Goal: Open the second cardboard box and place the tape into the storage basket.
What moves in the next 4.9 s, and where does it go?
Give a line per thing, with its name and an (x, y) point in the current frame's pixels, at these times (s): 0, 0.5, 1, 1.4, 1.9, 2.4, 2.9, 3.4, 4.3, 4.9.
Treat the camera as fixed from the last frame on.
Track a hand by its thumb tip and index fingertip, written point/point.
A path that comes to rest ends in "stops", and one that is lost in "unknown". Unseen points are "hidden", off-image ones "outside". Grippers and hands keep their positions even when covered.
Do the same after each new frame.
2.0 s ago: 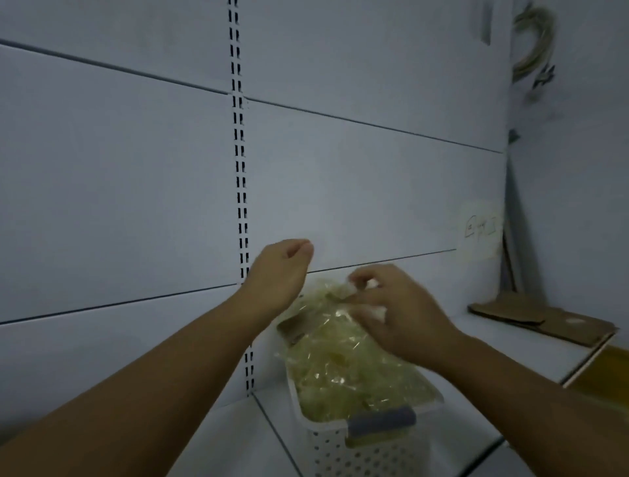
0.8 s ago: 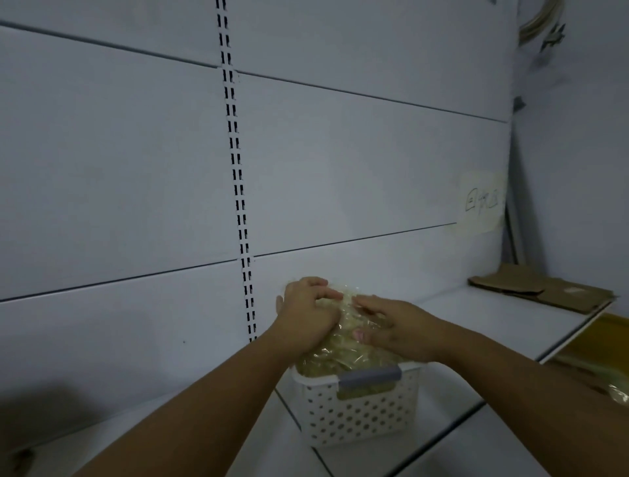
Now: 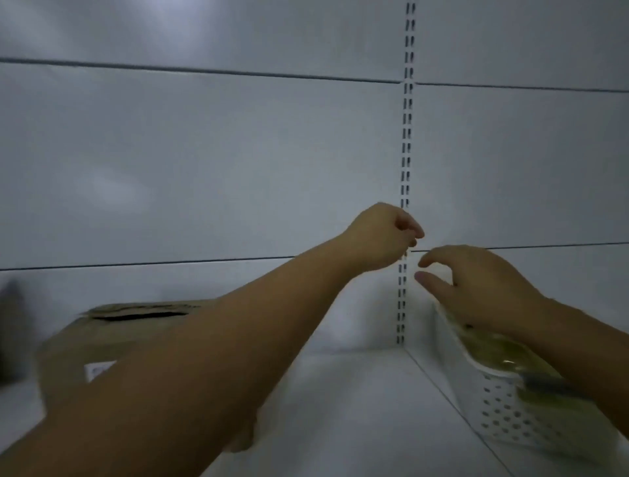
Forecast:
wide brown cardboard box with white label: (123, 349) (139, 382) (89, 340) (72, 437) (89, 445) outside (113, 455) (141, 464) outside (121, 432)
left hand: (406, 230)/(419, 235) (148, 336)/(164, 331) (157, 406)/(167, 359) outside/(192, 413) (125, 382)/(90, 342) outside (113, 394)/(120, 352) (103, 420)/(139, 363) outside/(128, 395) (64, 472)/(82, 370)
right hand: (412, 268)/(414, 255) (214, 302)/(212, 296) (186, 208)/(195, 251) (168, 314)/(184, 351) (156, 319)/(169, 359) (91, 373)/(60, 398) (165, 333)/(153, 341) (199, 345)/(169, 349) (216, 421)/(189, 387) (136, 378)/(154, 387)

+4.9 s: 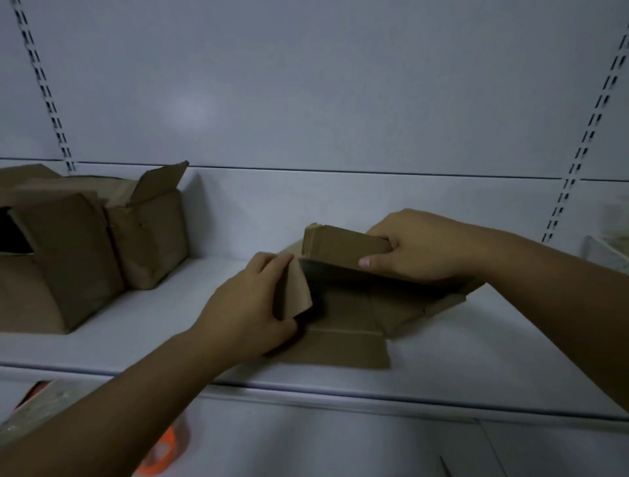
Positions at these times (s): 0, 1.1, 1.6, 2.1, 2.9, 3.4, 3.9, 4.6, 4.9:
wide brown cardboard box with white label: (359, 295) (333, 315) outside hidden outside outside outside outside outside
left hand: (301, 318)/(296, 249) (278, 276)/(258, 282) (470, 217)/(461, 220) outside outside outside outside outside outside
right hand: (355, 259)/(378, 267) (403, 295)/(435, 279) outside unknown

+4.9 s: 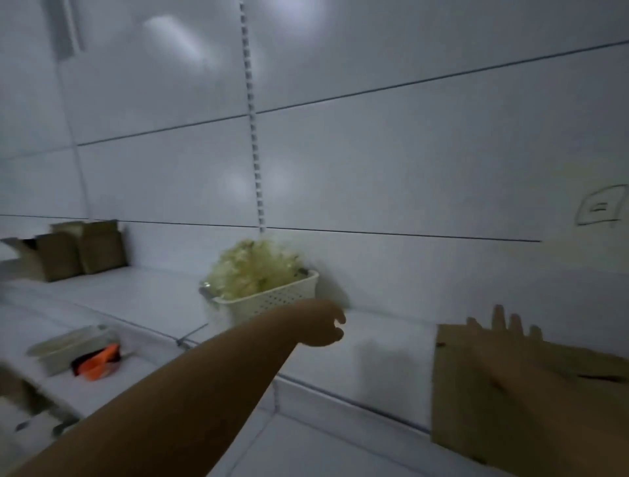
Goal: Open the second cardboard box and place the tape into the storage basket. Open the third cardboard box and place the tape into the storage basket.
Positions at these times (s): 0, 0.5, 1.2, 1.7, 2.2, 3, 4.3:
small cardboard box with blue-marked label: (49, 256) (49, 256) (49, 256) (49, 256) (34, 257) (50, 254) (138, 262)
left hand: (343, 324)/(344, 312) outside outside outside (19, 273)/(18, 272) (2, 270)/outside (134, 244)/(134, 246)
right hand: (459, 335)/(467, 317) (35, 384)/(38, 344) (17, 315)/(16, 296) (11, 296)/(16, 278) (42, 269)/(64, 257) (47, 249)/(65, 248) (102, 255)/(118, 231)

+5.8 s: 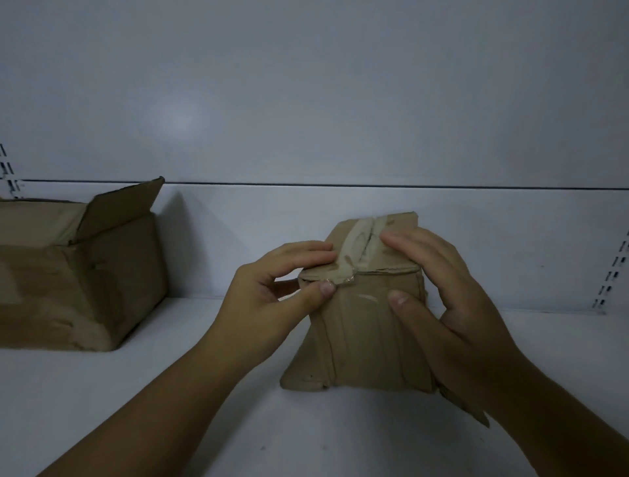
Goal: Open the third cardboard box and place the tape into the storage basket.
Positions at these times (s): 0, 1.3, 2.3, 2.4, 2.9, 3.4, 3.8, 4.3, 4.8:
small cardboard box with blue-marked label: (366, 310) (349, 337) (325, 363) (325, 362) (371, 362) (361, 371) (364, 344) stops
strip of clear packing tape: (359, 251) (352, 263) (233, 191) (216, 192) (258, 307) (237, 274) (223, 251) outside outside
left hand: (332, 286)/(342, 253) (355, 276)/(361, 296) (242, 196)/(257, 186) (215, 190)/(229, 179) (225, 264)/(248, 298) (216, 291)/(220, 298) (204, 275)/(215, 261) outside outside
right hand: (390, 284)/(381, 235) (382, 325)/(372, 301) (302, 401)/(353, 360) (334, 383)/(368, 354) (389, 328)/(376, 332) (310, 299)/(378, 312) (259, 284)/(271, 198) outside outside

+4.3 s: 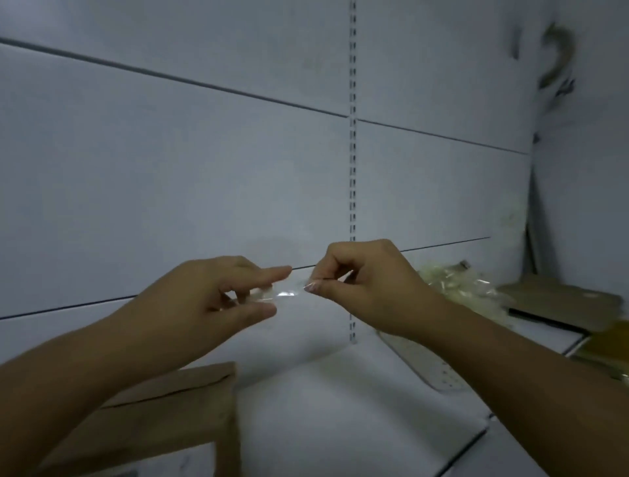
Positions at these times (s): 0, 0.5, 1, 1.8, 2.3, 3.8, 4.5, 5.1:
small cardboard box with blue-marked label: (157, 428) (157, 428) (157, 428) (157, 428) (157, 428) (157, 428) outside outside
strip of clear packing tape: (285, 292) (449, 252) (428, 287) (429, 292) hidden hidden hidden hidden
left hand: (281, 304)/(307, 265) (433, 252)/(435, 246) (419, 289)/(422, 299) (420, 287)/(423, 279) (413, 282)/(429, 264) (244, 299)/(232, 297) (163, 473)/(149, 391) outside
right hand: (306, 282)/(316, 286) (469, 244)/(466, 246) (439, 296)/(427, 303) (436, 303)/(422, 289) (439, 299)/(425, 285) (437, 298)/(443, 279) (204, 384)/(187, 364) (113, 373)/(145, 385)

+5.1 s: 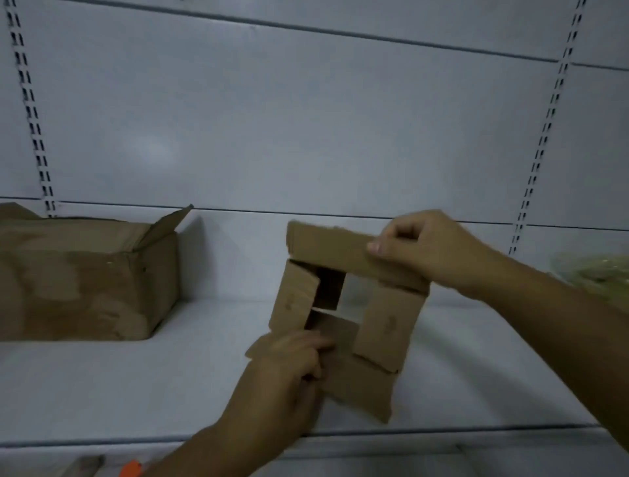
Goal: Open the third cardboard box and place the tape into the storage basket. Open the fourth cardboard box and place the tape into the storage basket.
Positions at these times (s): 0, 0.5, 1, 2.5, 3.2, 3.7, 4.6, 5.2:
small cardboard box with blue-marked label: (344, 315) (325, 345) (329, 357) outside outside outside outside outside
left hand: (314, 378)/(325, 376) (293, 330)/(289, 299) (222, 345)/(250, 319) (583, 236)/(570, 227) outside outside outside outside
right hand: (364, 241)/(375, 255) (337, 275)/(347, 301) (324, 360)/(312, 332) outside outside outside outside outside

